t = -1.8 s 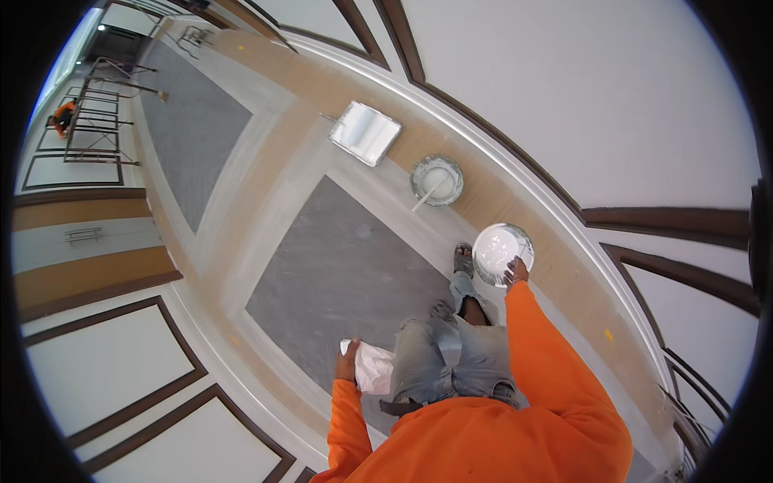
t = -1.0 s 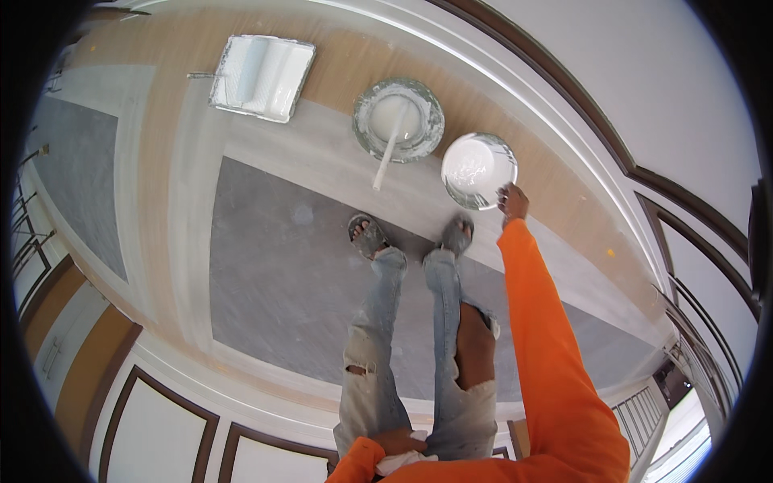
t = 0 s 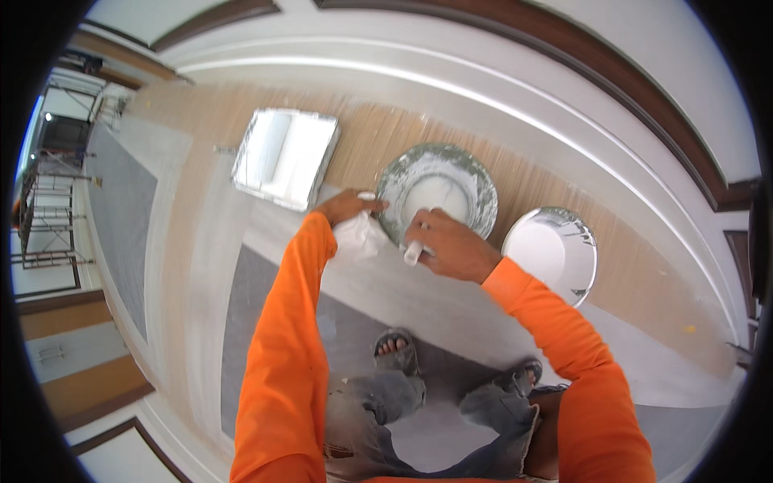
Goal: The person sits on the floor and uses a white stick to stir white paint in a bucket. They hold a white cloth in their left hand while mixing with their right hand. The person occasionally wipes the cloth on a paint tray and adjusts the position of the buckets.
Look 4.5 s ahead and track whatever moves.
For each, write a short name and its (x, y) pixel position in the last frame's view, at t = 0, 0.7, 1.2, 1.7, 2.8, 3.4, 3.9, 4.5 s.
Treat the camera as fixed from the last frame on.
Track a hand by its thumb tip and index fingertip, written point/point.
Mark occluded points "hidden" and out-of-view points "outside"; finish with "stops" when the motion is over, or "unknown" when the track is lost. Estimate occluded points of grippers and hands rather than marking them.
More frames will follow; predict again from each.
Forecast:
paint-stained green bucket of milky liquid: (436, 197) (439, 219) (458, 224) (496, 232) (535, 240) (538, 245) (491, 225) (437, 189)
white stirring stick: (425, 229) (460, 160) (552, 186) (635, 199) (582, 185) (578, 192) (570, 206) (557, 233)
white cloth: (359, 234) (380, 272) (378, 302) (417, 303) (465, 299) (451, 304) (394, 290) (388, 253)
left hand: (387, 204)/(379, 209) (394, 232)/(398, 227) (405, 252)/(418, 225) (452, 246)/(452, 231) (510, 240)/(500, 218) (497, 244)/(487, 219) (415, 231)/(421, 213) (385, 212)/(391, 203)
right hand: (421, 255)/(413, 241) (497, 173)/(498, 167) (687, 227)/(662, 206) (732, 229)/(715, 227) (644, 199)/(639, 201) (637, 208)/(632, 210) (607, 225)/(601, 223) (588, 221)/(579, 248)

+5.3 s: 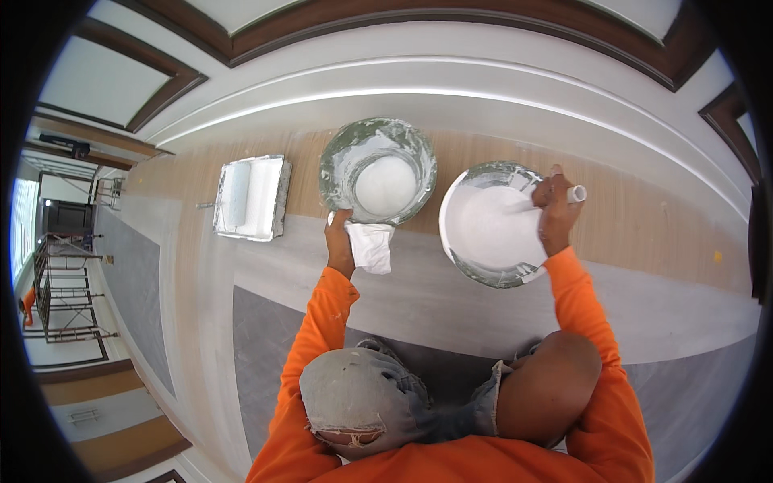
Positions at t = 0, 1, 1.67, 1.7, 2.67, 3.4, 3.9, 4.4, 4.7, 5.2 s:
white stirring stick: (542, 202) (542, 218) (540, 215) (542, 215) (534, 197) (534, 192) (540, 199) (547, 206) (551, 210) (573, 195)
white cloth: (370, 246) (248, 198) (296, 226) (295, 226) (306, 216) (319, 210) (318, 217) (320, 212) (322, 216) (343, 203)
left hand: (349, 211)/(354, 205) (259, 153)/(259, 163) (294, 201)/(281, 200) (292, 202)/(278, 201) (308, 197)/(296, 199) (322, 200)/(310, 195) (318, 200)/(306, 199) (317, 198)/(302, 197) (321, 199)/(310, 196) (313, 205)/(319, 197)
right hand: (551, 174)/(548, 204) (556, 173)/(558, 203) (555, 175)/(555, 200) (555, 173)/(556, 199) (550, 159)/(549, 182) (551, 158)/(544, 172) unknown

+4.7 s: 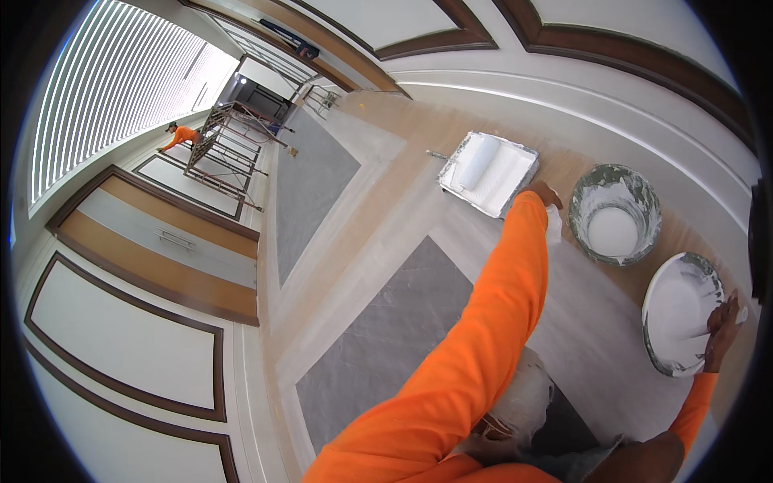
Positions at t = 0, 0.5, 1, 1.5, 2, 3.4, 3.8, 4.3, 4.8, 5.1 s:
white stirring stick: (713, 327) (732, 322) (715, 308) (703, 320) (715, 324) (711, 283) (711, 331) (714, 314) (721, 319) (719, 330)
white cloth: (553, 225) (569, 225) (537, 223) (538, 224) (545, 224) (533, 220) stops
left hand: (562, 210)/(550, 202) (545, 211)/(551, 207) (550, 216)/(550, 206) (553, 209)/(541, 205) (558, 209)/(546, 205) (546, 207)/(539, 204) stops
right hand: (736, 296)/(728, 306) (739, 286)/(731, 302) (738, 291)/(728, 299) (732, 290)/(723, 315) (735, 284)/(728, 310) (720, 254)/(716, 278) (735, 292)/(728, 314) (735, 295)/(724, 317) unknown

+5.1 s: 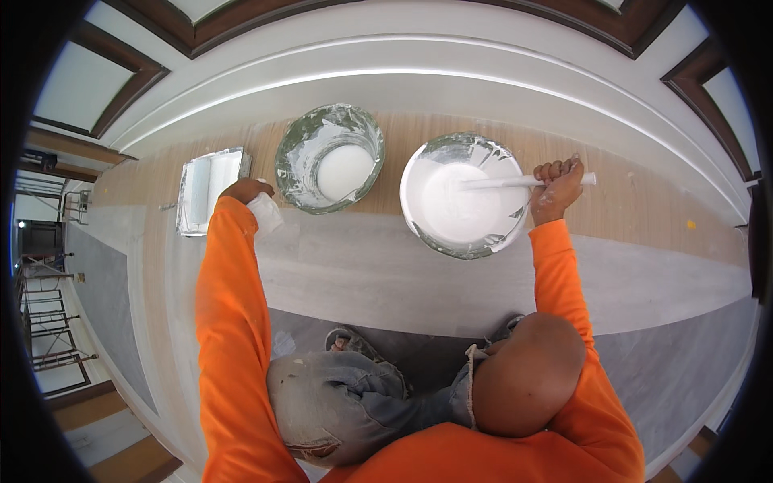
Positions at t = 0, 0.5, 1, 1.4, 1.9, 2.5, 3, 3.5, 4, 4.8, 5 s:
white stirring stick: (527, 181) (517, 185) (518, 180) (511, 157) (491, 160) (479, 187) (497, 188) (490, 176) (508, 165) (477, 187) (502, 167)
white cloth: (266, 213) (268, 213) (269, 213) (270, 211) (273, 211) (275, 212) (309, 201) (298, 202) (296, 197) (273, 213) (296, 202)
left hand: (274, 193)/(268, 198) (274, 193)/(270, 198) (275, 192)/(269, 197) (277, 190)/(271, 197) (278, 193)/(277, 194) (274, 199)/(280, 196) (302, 186)/(298, 182) (284, 197)/(290, 191) (283, 196)/(289, 190) (273, 203)/(278, 197) (286, 197)/(288, 191)
right hand: (572, 154)/(564, 172) (570, 158)/(562, 175) (557, 146)/(551, 169) (517, 117)/(515, 147) (490, 126)/(490, 154) (469, 147)/(476, 176) (504, 145)/(500, 168) (506, 140)/(500, 158) (522, 144)/(513, 137) (486, 155)/(476, 166) (508, 135)/(503, 150)

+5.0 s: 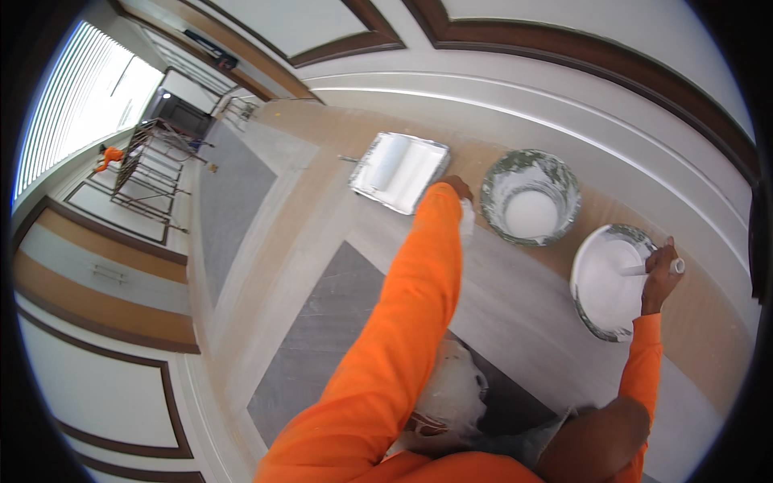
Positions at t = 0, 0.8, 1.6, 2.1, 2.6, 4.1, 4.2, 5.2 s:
white stirring stick: (649, 269) (648, 268) (652, 275) (644, 285) (660, 288) (649, 270) (642, 274) (650, 252)
white cloth: (466, 217) (458, 216) (454, 219) (449, 217) stops
right hand: (664, 243)/(655, 255) (664, 244)/(654, 268) (682, 246)/(669, 269) (668, 244)/(662, 267) (688, 249)/(680, 267) (669, 238)/(660, 259) (667, 238)/(658, 260) (653, 216)/(647, 238)

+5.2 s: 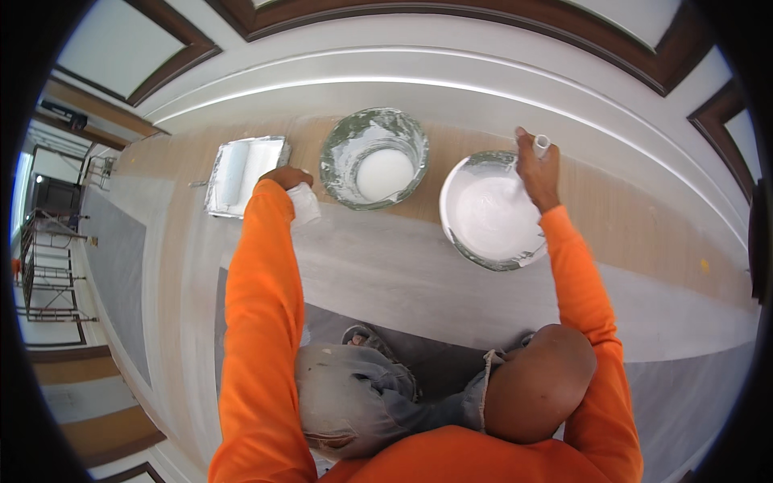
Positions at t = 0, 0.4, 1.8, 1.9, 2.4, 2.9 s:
white stirring stick: (525, 169) (542, 189) (539, 186) (534, 205) (554, 197) (538, 199)
right hand: (517, 132)/(517, 156) (534, 147)/(540, 173) (562, 148)/(555, 173) (552, 158)/(550, 184) (571, 155)/(565, 182) (576, 165)/(570, 184)

